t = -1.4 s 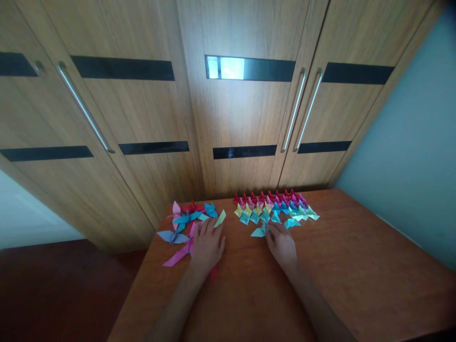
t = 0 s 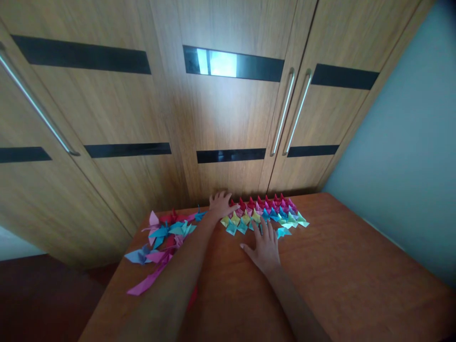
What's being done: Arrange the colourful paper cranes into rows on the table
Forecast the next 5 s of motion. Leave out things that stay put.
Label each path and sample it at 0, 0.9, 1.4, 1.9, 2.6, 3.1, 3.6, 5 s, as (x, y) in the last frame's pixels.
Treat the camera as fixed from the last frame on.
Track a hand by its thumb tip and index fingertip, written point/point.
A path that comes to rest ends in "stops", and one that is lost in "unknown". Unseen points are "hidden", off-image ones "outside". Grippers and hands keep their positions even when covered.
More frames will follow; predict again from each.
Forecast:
bunch of mixed paper cranes: (237, 219) (235, 246) (183, 239) (222, 262) (195, 272) (175, 285) (175, 285) hidden
bunch of green and yellow paper cranes: (296, 220) (296, 220) (296, 220) (296, 220) (296, 220) (296, 220) (296, 220) (206, 235)
left hand: (239, 206)/(232, 194) (239, 231)/(240, 222) (180, 224)/(185, 216) (228, 297)/(224, 253) (183, 287)/(194, 273) (216, 271)/(219, 252) (282, 247)/(266, 211) (208, 246)/(208, 220)
right hand: (244, 243)/(253, 222) (233, 259)/(241, 234) (185, 240)/(189, 217) (237, 235)/(239, 225) (204, 262)/(204, 247) (271, 235)/(271, 224) (294, 210)/(294, 205) (214, 224)/(211, 217)

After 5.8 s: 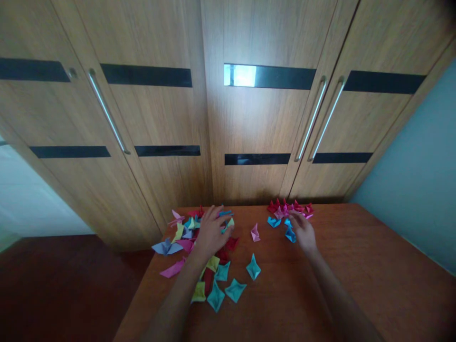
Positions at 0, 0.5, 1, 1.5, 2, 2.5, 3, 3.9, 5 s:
bunch of green and yellow paper cranes: (212, 238) (201, 242) (201, 242) hidden hidden hidden hidden hidden hidden
bunch of pink and red paper cranes: (290, 209) (290, 207) (289, 210) (273, 236) (272, 249) (229, 233) (214, 250) hidden hidden
bunch of blue paper cranes: (285, 228) (285, 228) (293, 224) (283, 256) (252, 304) (252, 304) (252, 304) (239, 295) (251, 271)
left hand: (231, 227)/(232, 218) (286, 217)/(277, 199) (290, 222)/(283, 211) (271, 245)/(261, 230) (269, 246)/(270, 235) (227, 243)/(231, 224) (192, 267)/(199, 249) (215, 304)/(230, 291) (258, 302)/(259, 286)
right hand: (290, 217)/(288, 212) (299, 210)/(302, 204) unknown

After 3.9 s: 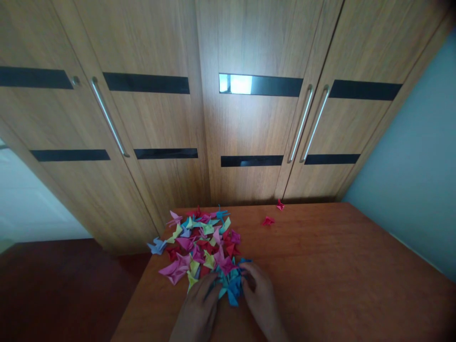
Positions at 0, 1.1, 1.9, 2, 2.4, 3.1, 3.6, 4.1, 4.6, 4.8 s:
red paper crane: (280, 205) (277, 208) (242, 251) (240, 248) hidden hidden hidden hidden hidden hidden
red paper crane: (268, 221) (268, 221) (228, 252) (225, 252) hidden hidden hidden hidden hidden hidden
bunch of blue paper cranes: (232, 283) (244, 267) (220, 276) (218, 279) (213, 297) stops
left hand: (212, 298)/(226, 285) (252, 294)/(253, 280) (228, 306)/(230, 300) (220, 310)/(225, 302) (208, 313)/(221, 303) (216, 308)/(223, 299) (268, 310)/(279, 303) (260, 273)/(263, 283) (258, 269)/(261, 280) (259, 269)/(261, 279)
right hand: (245, 280)/(238, 266) (272, 207)/(272, 207) (242, 253)/(238, 243) (237, 250)/(235, 241) (204, 240)/(204, 228) (232, 245)/(229, 235) (260, 255)/(254, 256) (258, 258)/(252, 263) (257, 255)/(251, 262) (257, 254)/(251, 262)

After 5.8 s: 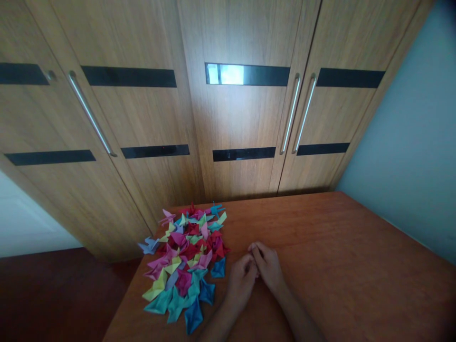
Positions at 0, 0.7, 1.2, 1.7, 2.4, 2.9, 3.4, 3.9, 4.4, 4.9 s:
red paper crane: hidden hidden hidden hidden hidden hidden hidden (192, 246) (241, 205) (244, 204)
left hand: (256, 260)/(258, 270) (256, 261)/(258, 271) (256, 261)/(258, 272) (248, 273)/(255, 261) (182, 259)/(186, 252) (184, 259)/(188, 253) (181, 261)/(186, 256) (185, 259)/(185, 253) (236, 212)/(238, 212) (241, 204)/(241, 206)

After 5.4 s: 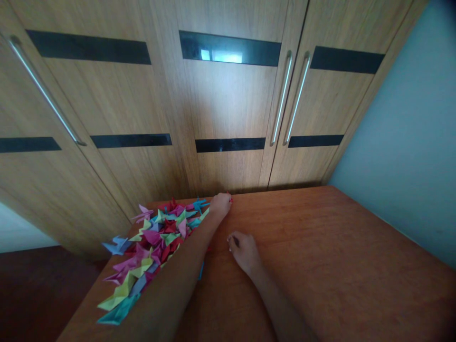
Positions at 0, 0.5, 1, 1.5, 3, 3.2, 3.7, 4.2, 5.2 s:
red paper crane: (199, 250) (199, 250) (199, 250) (203, 249) (235, 236) (238, 230) (240, 195) (240, 199) (238, 198)
left hand: (230, 202)/(230, 203) (225, 203)/(225, 202) (194, 255)/(203, 251) (197, 258)/(204, 258) (228, 241)/(232, 239) (232, 235)/(236, 234) (238, 197)/(239, 197) (240, 199)/(239, 202) (237, 200)/(237, 202)
right hand: (231, 238)/(227, 245) (232, 238)/(228, 245) (231, 240)/(227, 248) (231, 240)/(227, 248) (240, 227)/(238, 231) (245, 223)/(241, 224) (230, 237)/(227, 236) stops

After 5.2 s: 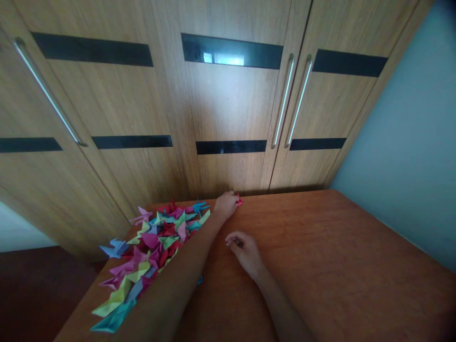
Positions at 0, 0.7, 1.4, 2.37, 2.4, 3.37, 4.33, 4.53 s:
red paper crane: hidden (168, 232) (168, 232) (164, 237) (163, 236) (231, 245) (248, 197) (249, 201)
left hand: (237, 203)/(238, 205) (226, 213)/(229, 210) (169, 238)/(168, 232) (166, 233)/(168, 229) (165, 232)/(167, 228) (224, 254)/(230, 249) (250, 199)/(251, 203) (250, 201)/(250, 205)
right hand: (230, 242)/(226, 242) (230, 244)/(226, 244) (229, 246)/(226, 247) (228, 247)/(225, 248) (228, 246)/(225, 248) (237, 234)/(234, 240) stops

